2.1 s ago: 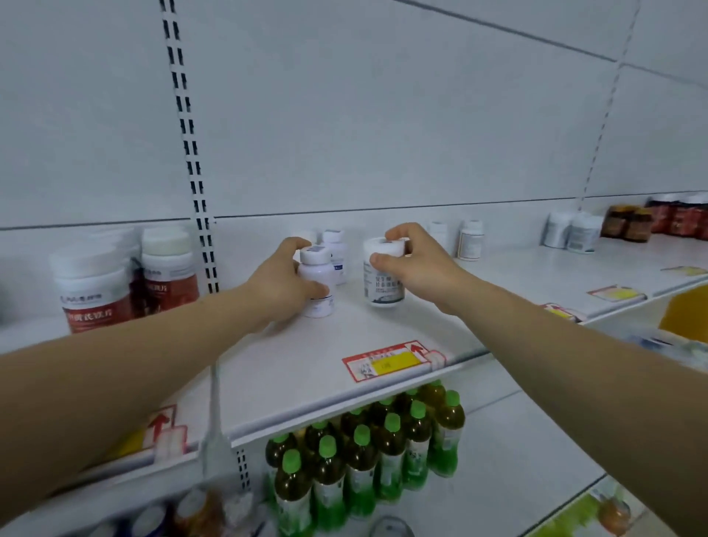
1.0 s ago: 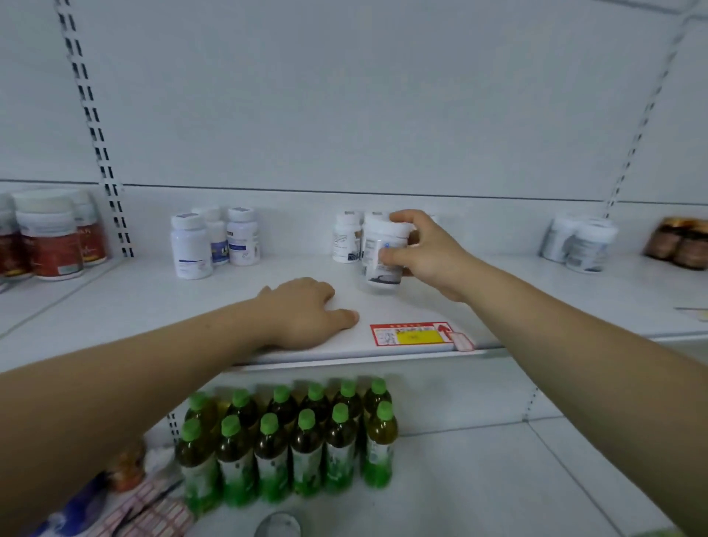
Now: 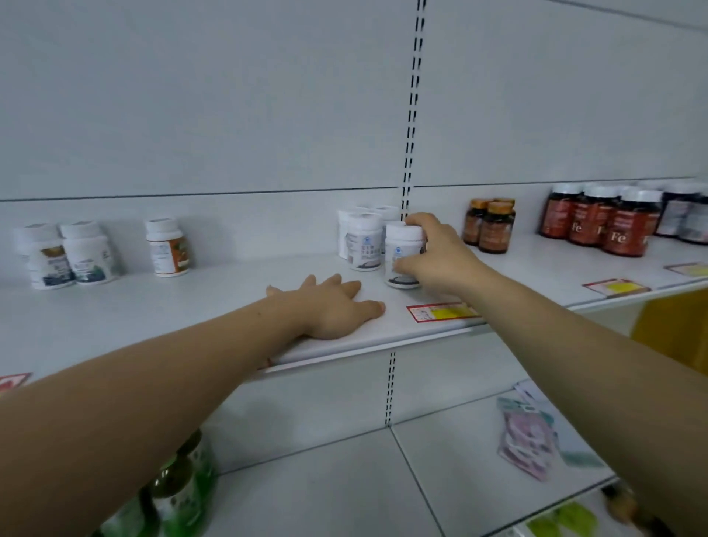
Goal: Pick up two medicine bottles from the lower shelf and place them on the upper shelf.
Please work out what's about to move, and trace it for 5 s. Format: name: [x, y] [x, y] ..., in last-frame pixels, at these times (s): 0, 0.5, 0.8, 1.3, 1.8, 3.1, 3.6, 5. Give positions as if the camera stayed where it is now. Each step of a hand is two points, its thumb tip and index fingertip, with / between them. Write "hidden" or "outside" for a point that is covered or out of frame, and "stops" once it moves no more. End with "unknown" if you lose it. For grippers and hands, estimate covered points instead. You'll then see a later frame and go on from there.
wide white jar with grey and blue label: [404, 256] [398, 237] [398, 241] hidden hidden hidden hidden hidden
left hand: [384, 301]/[360, 279] [382, 301]/[360, 279] [369, 291]/[346, 271] outside unknown
right hand: [394, 260]/[404, 220] [393, 247]/[407, 206] [382, 221]/[404, 180] outside unknown

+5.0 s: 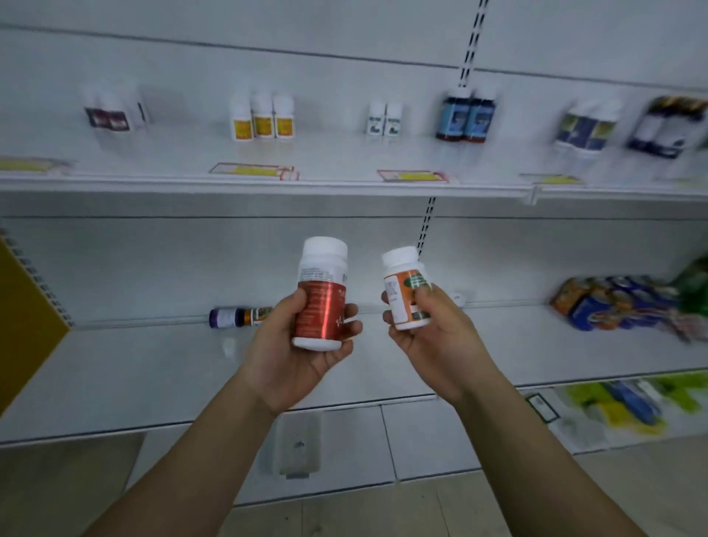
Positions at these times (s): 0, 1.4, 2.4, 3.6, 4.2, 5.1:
large white bottle with red label: [321, 295] outside outside outside outside outside
white bottle with orange and green label: [406, 288] outside outside outside outside outside
left hand: [319, 291]/[354, 293] outside outside outside outside outside
right hand: [414, 288]/[394, 280] outside outside outside outside outside

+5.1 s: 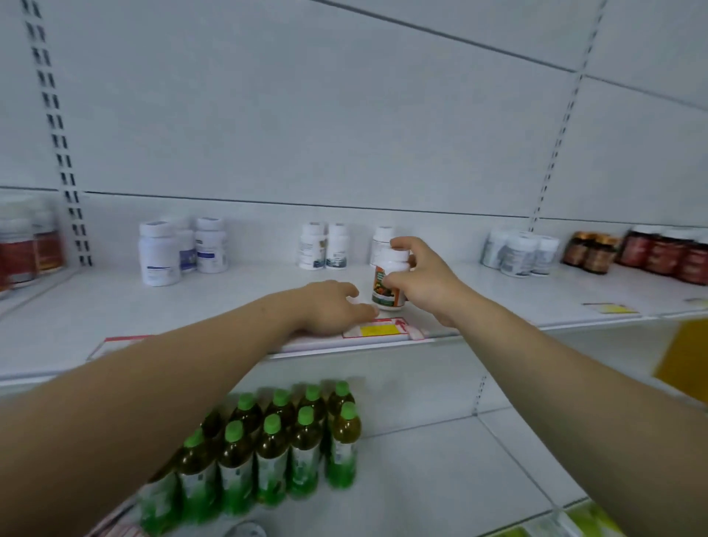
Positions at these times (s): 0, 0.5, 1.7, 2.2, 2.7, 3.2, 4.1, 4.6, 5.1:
white bottle with orange and green label: [389, 278] [387, 271] [407, 248] [417, 248] [427, 248] hidden hidden hidden hidden
white bottle with orange and green label: [382, 241] [382, 241] [382, 241] [387, 247] [405, 248] hidden hidden hidden hidden
left hand: [381, 309]/[356, 292] [395, 304]/[378, 293] [420, 284]/[384, 274] [402, 255]/[378, 246] [412, 265]/[395, 254] [330, 278]/[303, 249] unknown
right hand: [386, 278]/[387, 241] [385, 275]/[384, 233] [415, 248]/[405, 225] [426, 247]/[414, 227] [433, 248]/[422, 227] [309, 219]/[304, 193] unknown

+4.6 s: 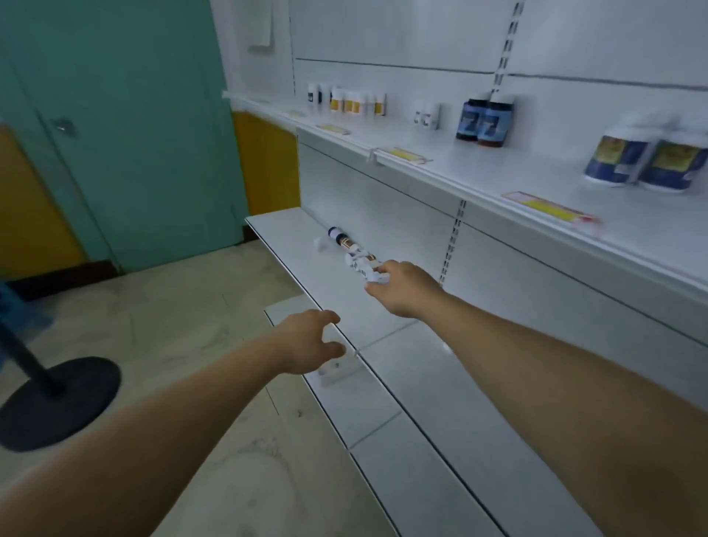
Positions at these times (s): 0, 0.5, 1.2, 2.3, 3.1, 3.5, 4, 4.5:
small white bottle with green label: [320, 244] [320, 244] hidden [219, 141] [198, 106] [250, 81] [369, 107] [403, 107]
white bottle with gold and teal label: hidden [356, 254] [356, 254] [255, 173] [275, 167] [315, 105] [406, 124] [428, 123]
left hand: [345, 344]/[337, 314] [279, 240]/[283, 232] [317, 244]/[326, 228] [230, 144]/[232, 131] [214, 112]/[212, 80] [262, 97]/[264, 66] [372, 117]/[383, 100] [403, 116]/[413, 101]
right hand: [367, 283]/[379, 269] [326, 223]/[342, 227] [335, 252]/[351, 243] [240, 149]/[241, 155] [236, 115]/[244, 125] [282, 64]/[277, 78] [382, 95]/[402, 84] [408, 101]/[423, 85]

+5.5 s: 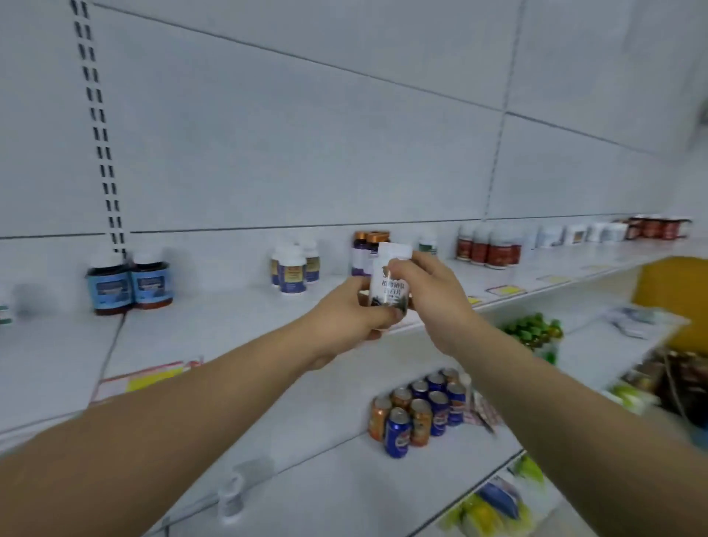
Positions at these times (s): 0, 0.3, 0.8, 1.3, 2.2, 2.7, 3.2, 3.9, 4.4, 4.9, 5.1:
white bottle with gold and teal label: [391, 279] [613, 293] [637, 258] [597, 247] [560, 240] hidden hidden hidden hidden hidden hidden
left hand: [401, 317]/[398, 294] [630, 321]/[617, 301] [647, 276]/[632, 267] [599, 261]/[574, 257] [584, 261]/[564, 254] [578, 249]/[554, 239] [550, 336]/[507, 320] outside outside outside outside
right hand: [387, 268]/[382, 267] [610, 276]/[606, 280] [638, 245]/[634, 249] [595, 239]/[595, 232] [566, 235]/[558, 227] [565, 221]/[552, 212] [529, 247]/[484, 229] outside/[145, 531] outside outside outside

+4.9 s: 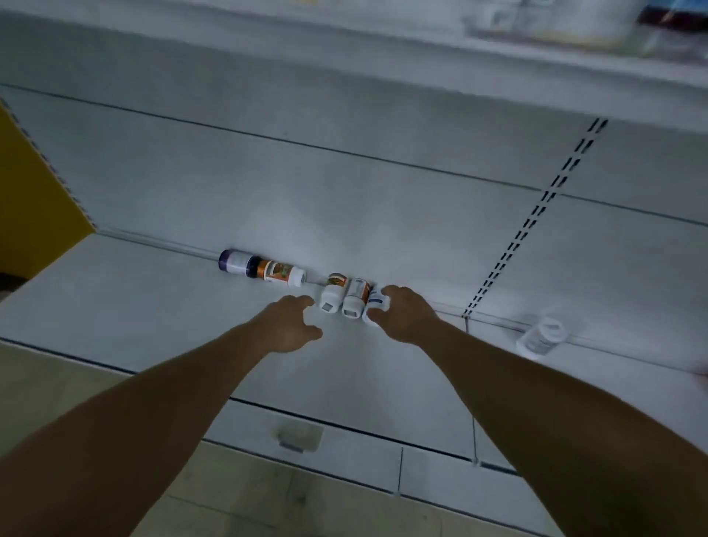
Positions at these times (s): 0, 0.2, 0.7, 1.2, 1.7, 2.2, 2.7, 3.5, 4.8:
white bottle with orange and green label: [333, 292] [334, 292] [320, 307] [238, 298] outside hidden hidden hidden hidden
white bottle with orange and green label: [355, 298] [354, 298] [349, 328] [314, 340] hidden hidden hidden hidden hidden
left hand: [324, 329]/[312, 296] [331, 315]/[334, 285] [315, 318]/[309, 298] [196, 296]/[211, 281] unknown
right hand: [367, 310]/[382, 298] [348, 309]/[361, 282] [348, 338]/[346, 316] [329, 315]/[308, 322] unknown

